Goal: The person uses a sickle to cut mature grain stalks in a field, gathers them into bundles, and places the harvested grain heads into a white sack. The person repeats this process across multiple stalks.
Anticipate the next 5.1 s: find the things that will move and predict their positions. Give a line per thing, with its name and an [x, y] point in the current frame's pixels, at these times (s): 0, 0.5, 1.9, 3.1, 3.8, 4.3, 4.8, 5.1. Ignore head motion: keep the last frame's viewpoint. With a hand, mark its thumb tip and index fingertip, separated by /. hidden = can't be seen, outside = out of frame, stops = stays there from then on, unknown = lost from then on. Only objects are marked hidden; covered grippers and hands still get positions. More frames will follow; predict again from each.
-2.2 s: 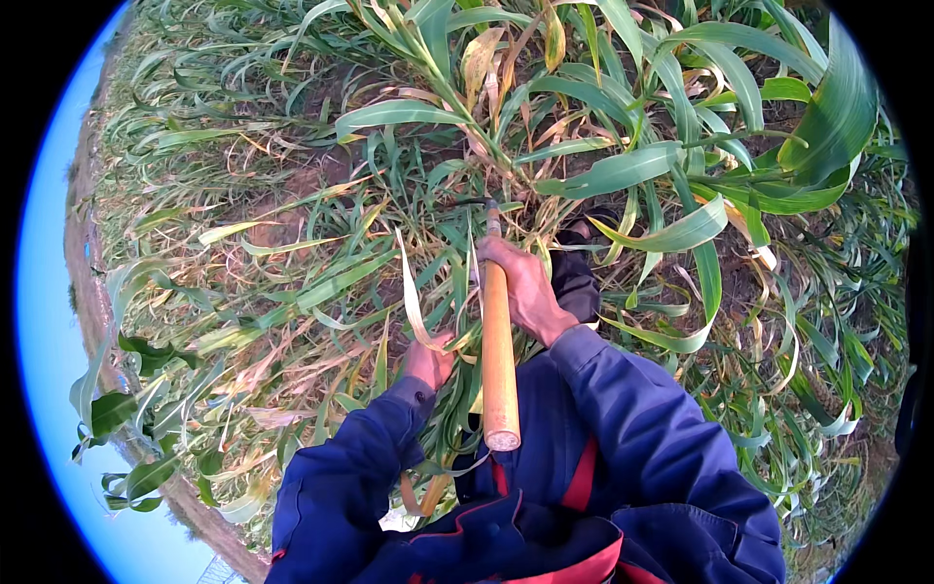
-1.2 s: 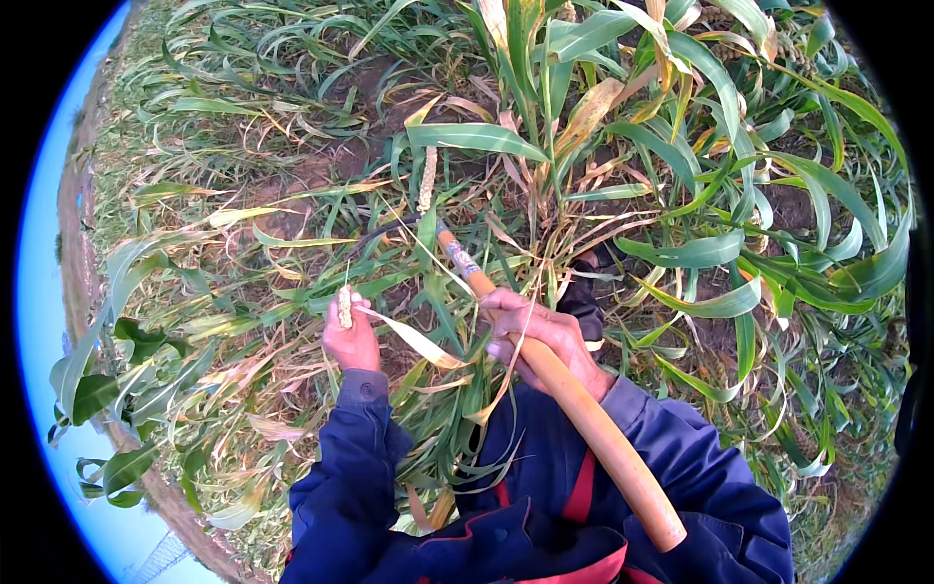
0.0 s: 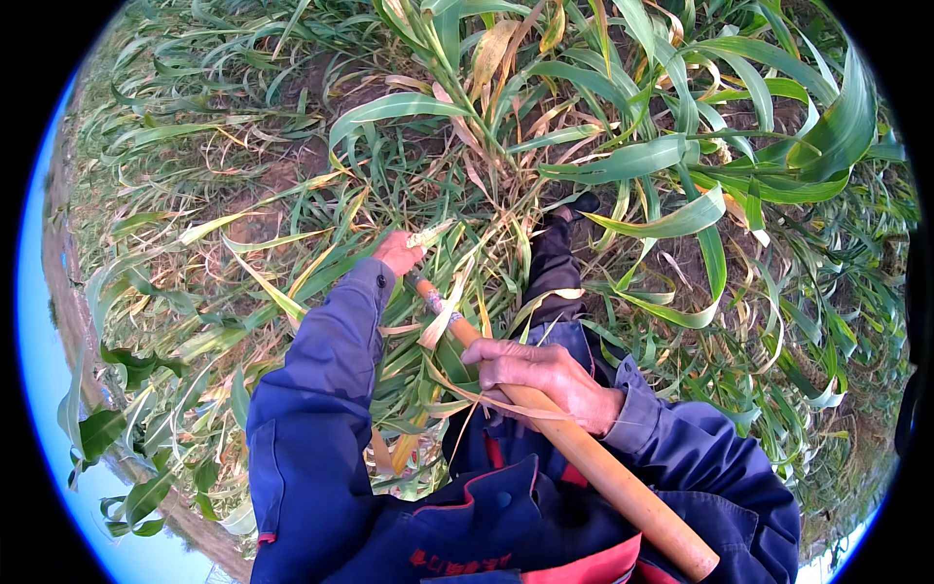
wooden-handled sickle: [467, 336] [499, 316] [749, 386] [759, 318] [769, 286] [792, 260] [812, 262] [797, 408]
bunch of golden millet heads: [423, 237] [368, 209] [831, 148] [640, 18] [701, 27] [747, 92] [746, 62] [785, 34]
left hand: [423, 247]/[422, 239] [366, 192]/[379, 196] [824, 182]/[822, 170] [619, 49]/[599, 28] [700, 46]/[683, 34] [734, 113]/[739, 105] [727, 76]/[736, 72] [775, 62]/[781, 48]
right hand: [500, 410]/[493, 385] [511, 374]/[517, 362] [756, 397]/[749, 399] [758, 350]/[756, 348] [761, 314]/[770, 313] [779, 287]/[786, 293] [796, 299]/[801, 300] [787, 442]/[787, 444]

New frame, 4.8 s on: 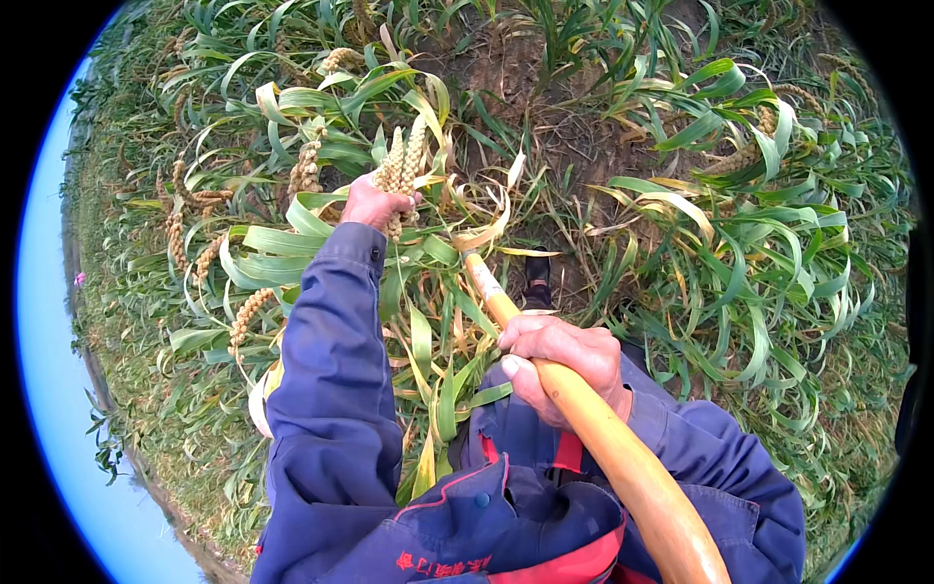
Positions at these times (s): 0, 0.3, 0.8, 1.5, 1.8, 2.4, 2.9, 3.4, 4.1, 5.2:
wooden-handled sickle: [508, 314] [656, 347] [639, 350] [606, 253] [647, 232] [766, 275] [697, 287] [665, 294] [572, 262] [593, 311]
bunch of golden millet heads: [400, 166] [349, 177] [234, 454] [350, 438] [405, 372] [419, 280] [426, 267] [427, 267] [446, 333] [434, 433]
left hand: [411, 201]/[411, 176] [376, 206]/[366, 179] [281, 479]/[215, 412] [372, 435]/[350, 422] [426, 376]/[413, 358] [428, 272]/[423, 262] [434, 262]/[442, 253] [414, 261]/[421, 250] [437, 333]/[439, 321] [453, 436]/[430, 416]
right hand: [517, 362]/[521, 355] [680, 374]/[685, 372] [631, 352]/[635, 353] [659, 217]/[642, 218] [725, 208]/[708, 210] [742, 264]/[726, 251] [715, 258]/[707, 270] [695, 275]/[687, 275] [530, 279]/[529, 278] [754, 293]/[741, 270]

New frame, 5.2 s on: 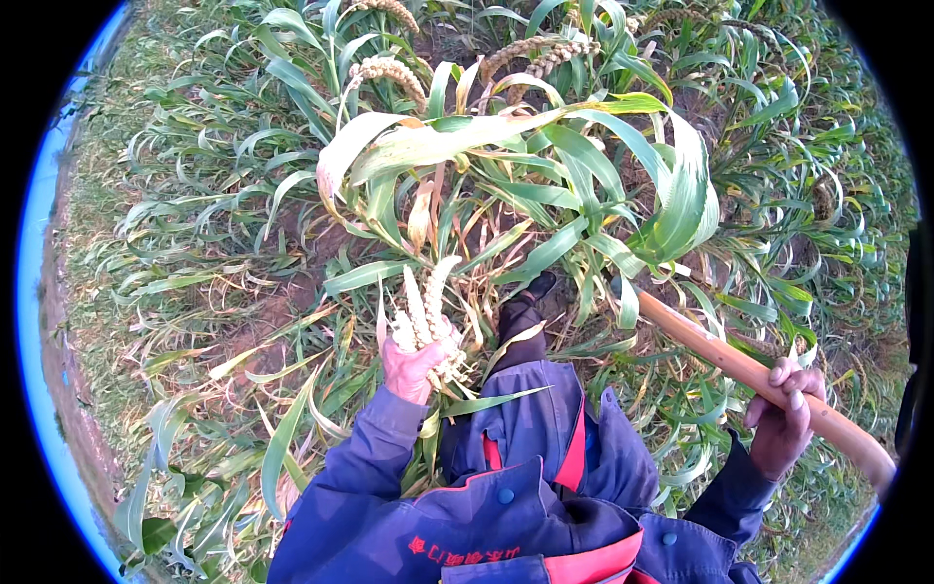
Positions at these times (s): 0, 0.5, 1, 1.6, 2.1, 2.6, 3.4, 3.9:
wooden-handled sickle: [693, 339] [735, 350] [805, 192] [674, 10] [846, 380] [835, 468] outside outside
bunch of golden millet heads: [428, 324] [317, 77] [417, 41] outside [638, 83] hidden [726, 514] outside
left hand: [447, 342]/[436, 307] [330, 89]/[335, 71] [409, 60]/[436, 44] [441, 16]/outside [624, 142]/[650, 117] unknown

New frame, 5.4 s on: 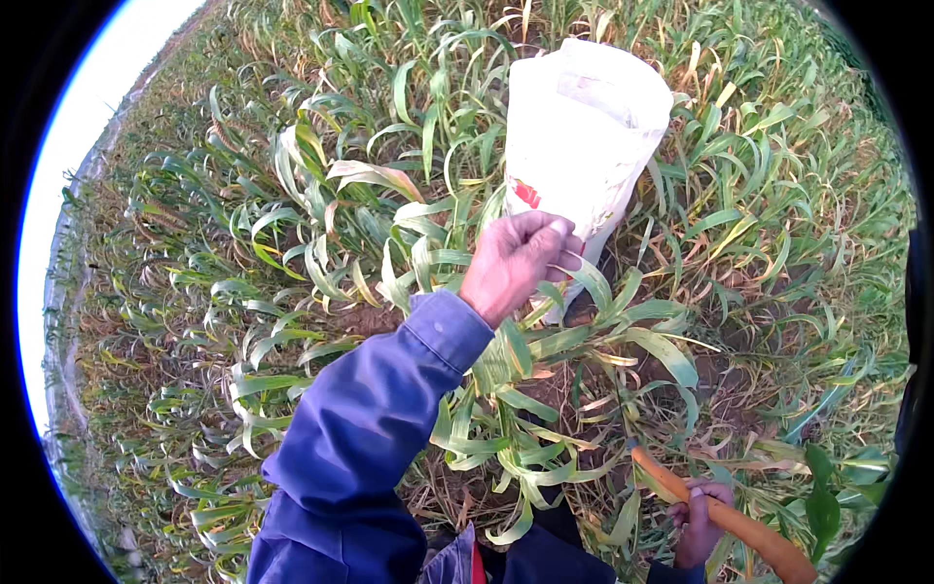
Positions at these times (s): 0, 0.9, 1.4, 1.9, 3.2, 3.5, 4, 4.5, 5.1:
wooden-handled sickle: [674, 485] [217, 579] [226, 573] outside outside hidden hidden hidden hidden
left hand: [562, 228]/[573, 234] outside outside outside outside unknown
right hand: [702, 490]/[704, 492] outside [138, 559]/[139, 552] outside unknown

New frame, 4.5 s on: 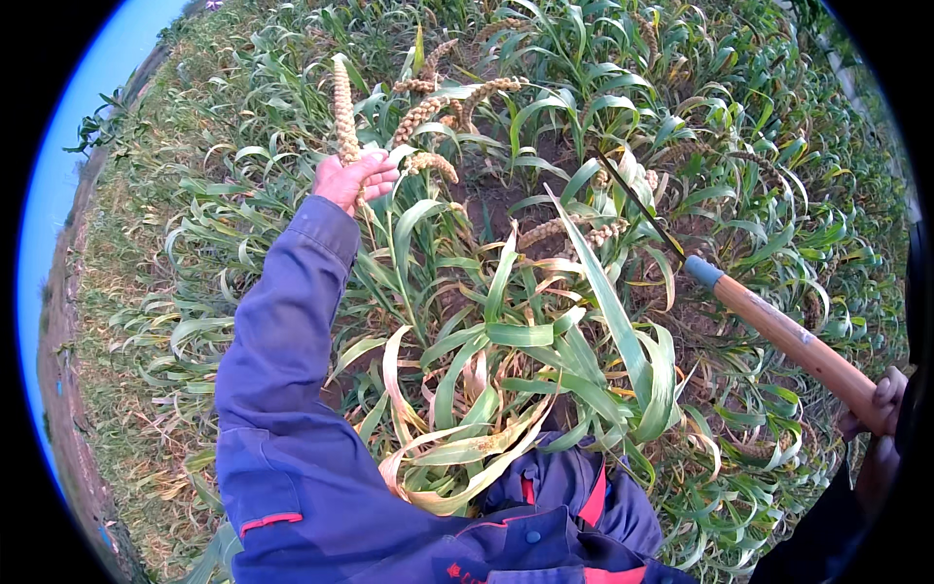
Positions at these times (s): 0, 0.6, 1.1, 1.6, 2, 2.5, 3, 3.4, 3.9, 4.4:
wooden-handled sickle: [749, 307] [677, 372] [612, 361] [588, 499] outside outside outside [767, 558] [750, 491] [726, 452]
bunch of golden millet heads: [346, 124] [403, 148] [475, 168] [525, 236] [603, 356] [637, 409] [637, 366] [274, 308] [454, 142] [467, 150]
left hand: [379, 153]/[382, 153] [392, 175]/[381, 173] [461, 205]/[459, 199] [496, 288]/[479, 261] [600, 418]/[564, 354] [618, 462]/[604, 410] [623, 434]/[643, 380] [344, 356]/[392, 303] [460, 192]/[455, 185] [463, 178]/[456, 168]
right hand: [871, 441]/[878, 415] [765, 495]/[784, 472] [677, 436]/[685, 422] [671, 558]/[686, 552] outside outside unknown

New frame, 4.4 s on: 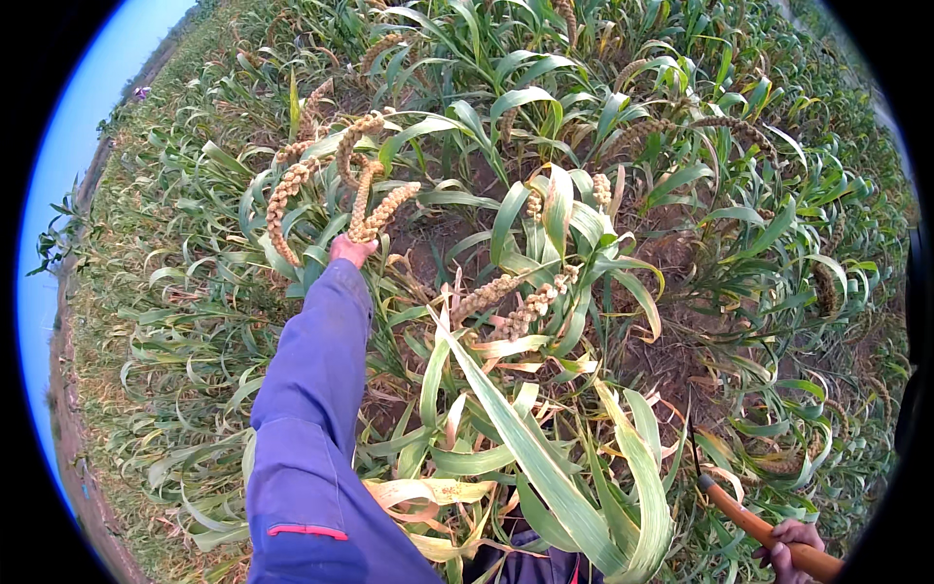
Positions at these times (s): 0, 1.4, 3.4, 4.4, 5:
wooden-handled sickle: [740, 515] [709, 493] [684, 486] [732, 499] [725, 546]
bunch of golden millet heads: [372, 209] [418, 247] [427, 228] [361, 321] [246, 483]
left hand: [375, 243]/[367, 232] [409, 270]/[404, 251] [432, 251]/[432, 244] [369, 369]/[361, 344] [295, 537]/[288, 520]
right hand: [775, 545]/[774, 542] [757, 522]/[758, 514] [734, 501]/[737, 498] [782, 534]/[790, 522] unknown

